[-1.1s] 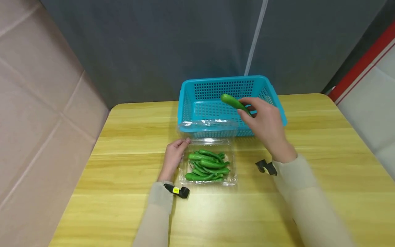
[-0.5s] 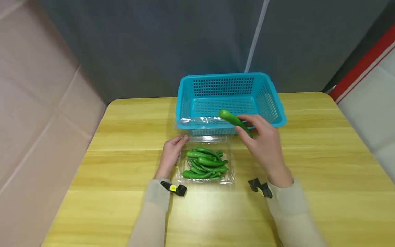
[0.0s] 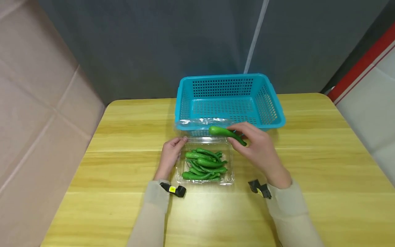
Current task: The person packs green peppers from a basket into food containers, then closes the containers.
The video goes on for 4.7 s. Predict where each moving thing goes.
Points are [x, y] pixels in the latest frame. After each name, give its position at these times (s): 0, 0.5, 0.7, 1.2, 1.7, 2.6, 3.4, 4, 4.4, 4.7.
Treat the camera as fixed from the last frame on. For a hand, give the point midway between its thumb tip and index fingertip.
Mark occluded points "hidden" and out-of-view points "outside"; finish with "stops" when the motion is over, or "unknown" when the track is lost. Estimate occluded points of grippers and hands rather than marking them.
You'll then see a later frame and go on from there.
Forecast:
green pepper: [226, 133] [212, 146] [209, 148] [208, 150] [205, 151] [208, 150] stops
left hand: [186, 140] [186, 140] [186, 140] [186, 140] [186, 140] [186, 139] [186, 140] [185, 139] [179, 137] [179, 135]
right hand: [228, 135] [213, 147] [211, 150] [210, 152] [208, 153] [215, 149] [240, 130] [237, 137] [233, 144] [232, 149]

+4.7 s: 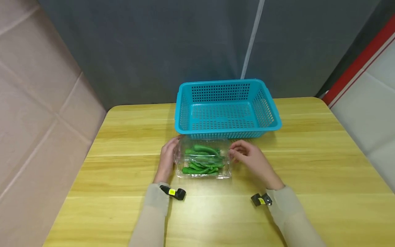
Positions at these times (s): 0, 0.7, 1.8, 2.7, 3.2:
left hand: [179, 139] [179, 139] [177, 139] [173, 160] [174, 159]
right hand: [230, 151] [228, 155] [223, 178] stops

